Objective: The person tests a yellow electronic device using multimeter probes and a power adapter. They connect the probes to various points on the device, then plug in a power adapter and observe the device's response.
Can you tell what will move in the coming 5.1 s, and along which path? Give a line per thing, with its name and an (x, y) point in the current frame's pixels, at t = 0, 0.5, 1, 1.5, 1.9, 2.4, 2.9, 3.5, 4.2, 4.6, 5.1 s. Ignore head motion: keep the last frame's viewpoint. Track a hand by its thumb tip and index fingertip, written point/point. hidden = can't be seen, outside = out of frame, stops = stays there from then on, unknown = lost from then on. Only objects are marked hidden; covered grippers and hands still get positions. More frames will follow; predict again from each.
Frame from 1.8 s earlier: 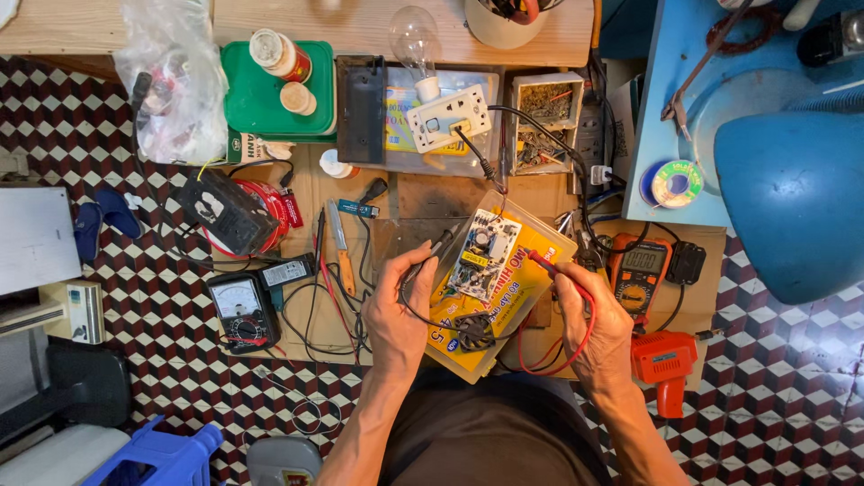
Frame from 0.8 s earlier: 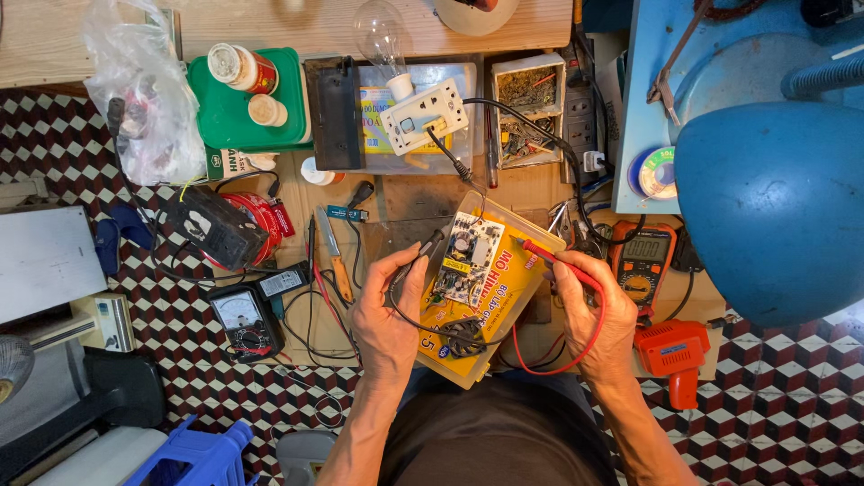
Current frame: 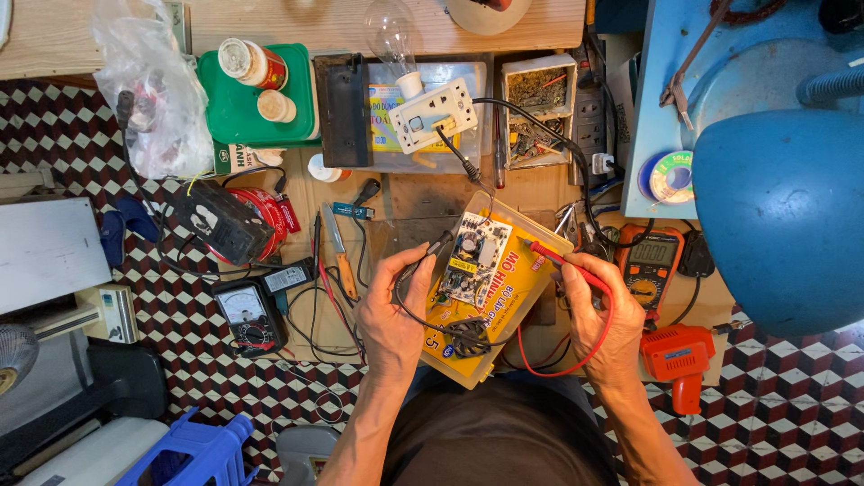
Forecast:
red multimeter probe: (549, 254) (548, 252) (548, 251) (549, 253) (551, 253) (549, 254) (551, 253) (550, 248) (534, 237) (530, 239) (527, 243)
black multimeter probe: (437, 246) (444, 248) (456, 246) (446, 218) (451, 210) (454, 210) (457, 218) (455, 230) (448, 233) stops
left hand: (427, 265)/(420, 252) (451, 255)/(442, 242) (467, 249)/(456, 235) (464, 222)/(452, 213) (469, 212)/(455, 201) (471, 212)/(457, 203) (473, 219)/(463, 213) (467, 230)/(458, 219) (464, 234)/(457, 223) (462, 233)/(454, 222) (456, 238)/(448, 226)
right hand: (569, 273)/(570, 259) (566, 268)/(568, 255) (565, 268)/(569, 253) (562, 268)/(568, 253) (562, 268)/(568, 252) (563, 270)/(568, 254) (564, 270)/(569, 253) (564, 263)/(568, 249) (552, 245)/(546, 236) (544, 253)/(543, 240) (537, 262)/(540, 248)

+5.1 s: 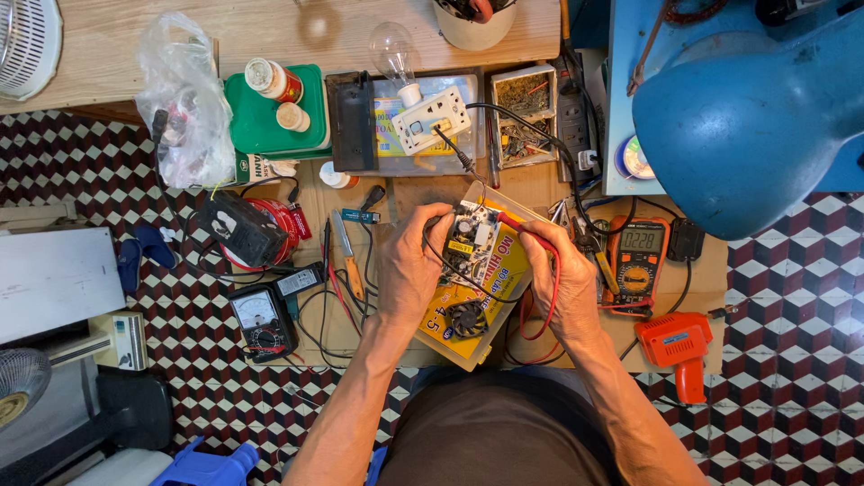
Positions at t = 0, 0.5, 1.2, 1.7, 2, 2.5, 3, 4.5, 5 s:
black multimeter probe: (439, 219) (442, 217) (446, 218) (448, 211) (450, 209) (454, 209) (457, 209) (450, 214) (430, 210)
left hand: (449, 219)/(441, 209) (456, 217)/(448, 207) (459, 215)/(453, 207) (457, 208)/(452, 200) (459, 209)/(454, 201) (462, 207)/(457, 200) (464, 209)/(460, 200) (462, 210)/(458, 199) (431, 230)/(423, 215)

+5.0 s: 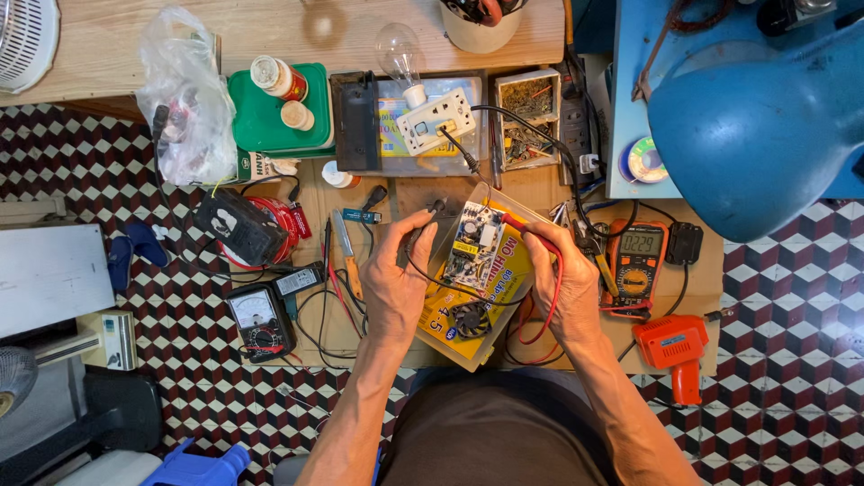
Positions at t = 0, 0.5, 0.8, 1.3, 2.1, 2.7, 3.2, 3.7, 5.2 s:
red multimeter probe: (520, 225) (525, 225) (536, 236) (593, 302) (574, 328) stops
black multimeter probe: (433, 211) (437, 224) (427, 235) (551, 352) (526, 349) stops
white circuit board: (474, 246) (474, 246) (474, 246) (474, 246) (474, 246) (474, 246) (474, 246) (474, 246) (398, 241)
small black cooling fan: (468, 320) (468, 320) (468, 320) (468, 320) (468, 320) (468, 320) (468, 320) (468, 320) (441, 279)
power plug with short cord: (445, 127) (445, 127) (445, 127) (445, 127) (445, 127) (445, 127) hidden hidden (368, 264)
left hand: (433, 232)/(425, 216) (432, 241)/(422, 227) (429, 254)/(419, 238) (557, 379)/(557, 360) (459, 353)/(465, 330) (408, 215)/(394, 198) (430, 158)/(418, 110) (430, 149)/(428, 109) (380, 265)/(370, 237)
right hand: (528, 241)/(530, 228) (534, 240)/(535, 226) (549, 253)/(554, 239) (602, 333)/(609, 316) (592, 283)/(595, 270) (565, 205)/(569, 195) (437, 111)/(454, 114) (438, 132)/(460, 140) (385, 270)/(436, 297)

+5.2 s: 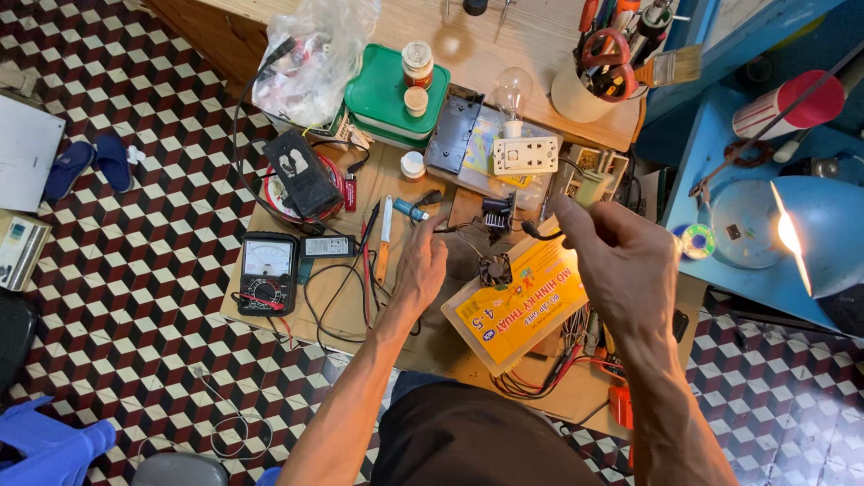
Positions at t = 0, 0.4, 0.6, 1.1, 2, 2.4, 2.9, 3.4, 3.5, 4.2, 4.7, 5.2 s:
white circuit board: (498, 216) (521, 268) (529, 295) (530, 325) stops
small black cooling fan: (495, 271) (474, 269) (480, 283) (472, 306) (461, 314) (460, 314) (462, 301) (460, 307) (462, 292) (457, 322) (486, 361) (541, 350)
yellow-labelled plastic box: (520, 296) (520, 296) (520, 296) (520, 296) (525, 299) (528, 300) (530, 310) (533, 306) (533, 306) (533, 306) (525, 298) (539, 299)
power plug with short cord: (572, 189) (692, 291) (674, 320) (612, 283) (534, 242) stops
left hand: (441, 242)/(439, 215) (462, 265)/(464, 252) (476, 280)/(477, 268) (484, 356)/(484, 336) (450, 333)/(475, 304) (458, 338)/(472, 301) (457, 329)/(462, 299) (452, 338)/(474, 306) (453, 322)/(477, 292) (453, 326)/(458, 302) (461, 328)/(451, 325) (502, 340)/(501, 291)
right hand: (563, 206)/(577, 248) (656, 302)/(662, 334) (648, 332)/(653, 346) (617, 299)/(623, 285) (540, 354)/(541, 336) (532, 356)/(534, 336) (516, 362)/(524, 347) (506, 361)/(505, 347) (503, 361)/(504, 348) (498, 357)/(494, 344) (498, 370)/(502, 357) (570, 370)/(568, 359)

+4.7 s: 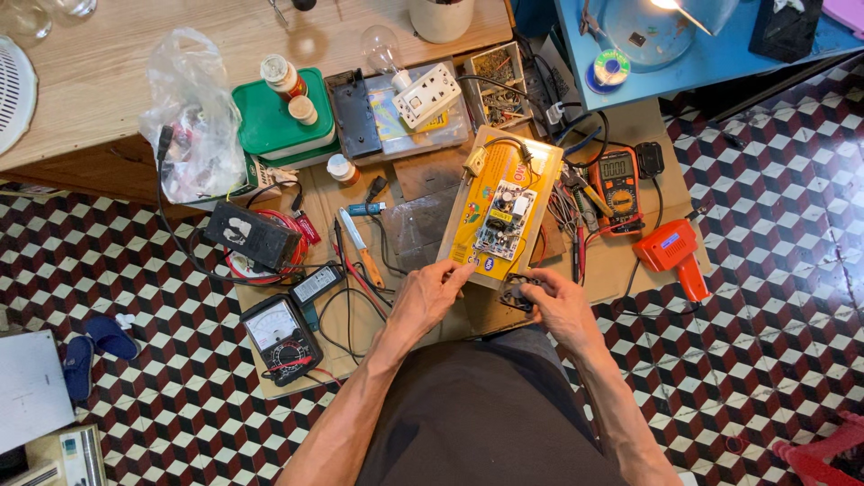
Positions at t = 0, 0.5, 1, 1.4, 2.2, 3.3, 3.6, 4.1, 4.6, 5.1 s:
white circuit board: (505, 220) (505, 220) (505, 201) (498, 208) (473, 217) (496, 211) stops
small black cooling fan: (518, 292) (562, 250) (556, 254) (540, 229) hidden hidden hidden hidden hidden hidden
black plastic adapter case half: (784, 24) (784, 24) (784, 24) (784, 24) outside (652, 167) (601, 177) (605, 187) stops
crumpled white tissue: (787, 5) (787, 5) (787, 5) (787, 5) outside (617, 168) (578, 179) (637, 168) (638, 156) (641, 148)
left hand: (465, 268)/(459, 274) (505, 254)/(476, 213) (504, 233)/(475, 179) (496, 238)/(466, 180) (480, 232)/(421, 201) (584, 215)/(564, 190) (562, 226)/(541, 194) (559, 223)/(542, 197) stops
right hand: (524, 285)/(522, 274) (584, 243)/(578, 237) (576, 250)/(566, 242) (550, 229)/(554, 213) (755, 31)/(834, 13) (609, 245)/(639, 184) (568, 215)/(559, 183) (610, 191)/(606, 186) (618, 174)/(607, 164) (618, 175)/(615, 167)

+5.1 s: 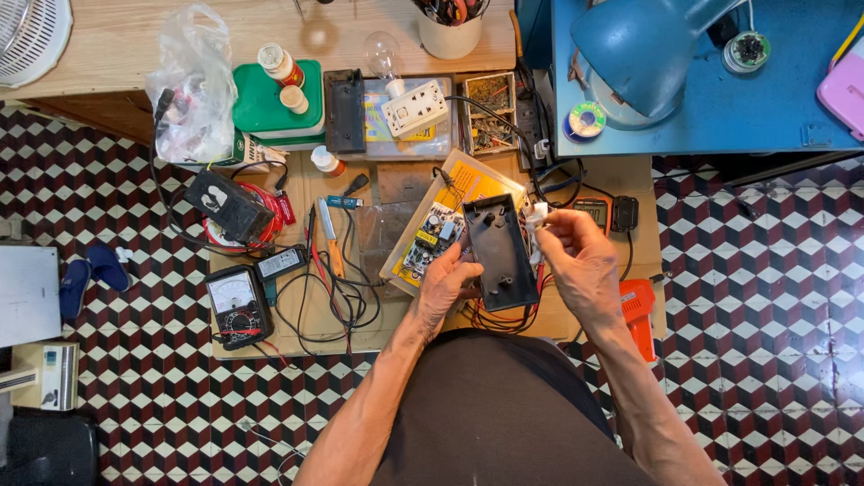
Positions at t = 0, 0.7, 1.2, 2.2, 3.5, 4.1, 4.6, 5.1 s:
black plastic adapter case half: (501, 252) (508, 253) (513, 254) (552, 250) (362, 301) (339, 278) (396, 355) (357, 281)
crumpled white tissue: (536, 220) (501, 224) (494, 227) hidden hidden (346, 312) stops
left hand: (477, 265)/(481, 233) (497, 273)/(498, 238) (492, 267)/(497, 243) (518, 202)/(551, 197) (376, 228)/(390, 215) (320, 226)/(335, 213) (286, 294)/(287, 321) (304, 332)/(307, 359)
right hand: (541, 233)/(543, 223) (502, 238)/(506, 227) (575, 246)/(555, 244) (555, 274)/(573, 250) (410, 327)/(409, 273) (435, 267)/(426, 247) (479, 359)/(466, 356) (409, 286)/(408, 275)

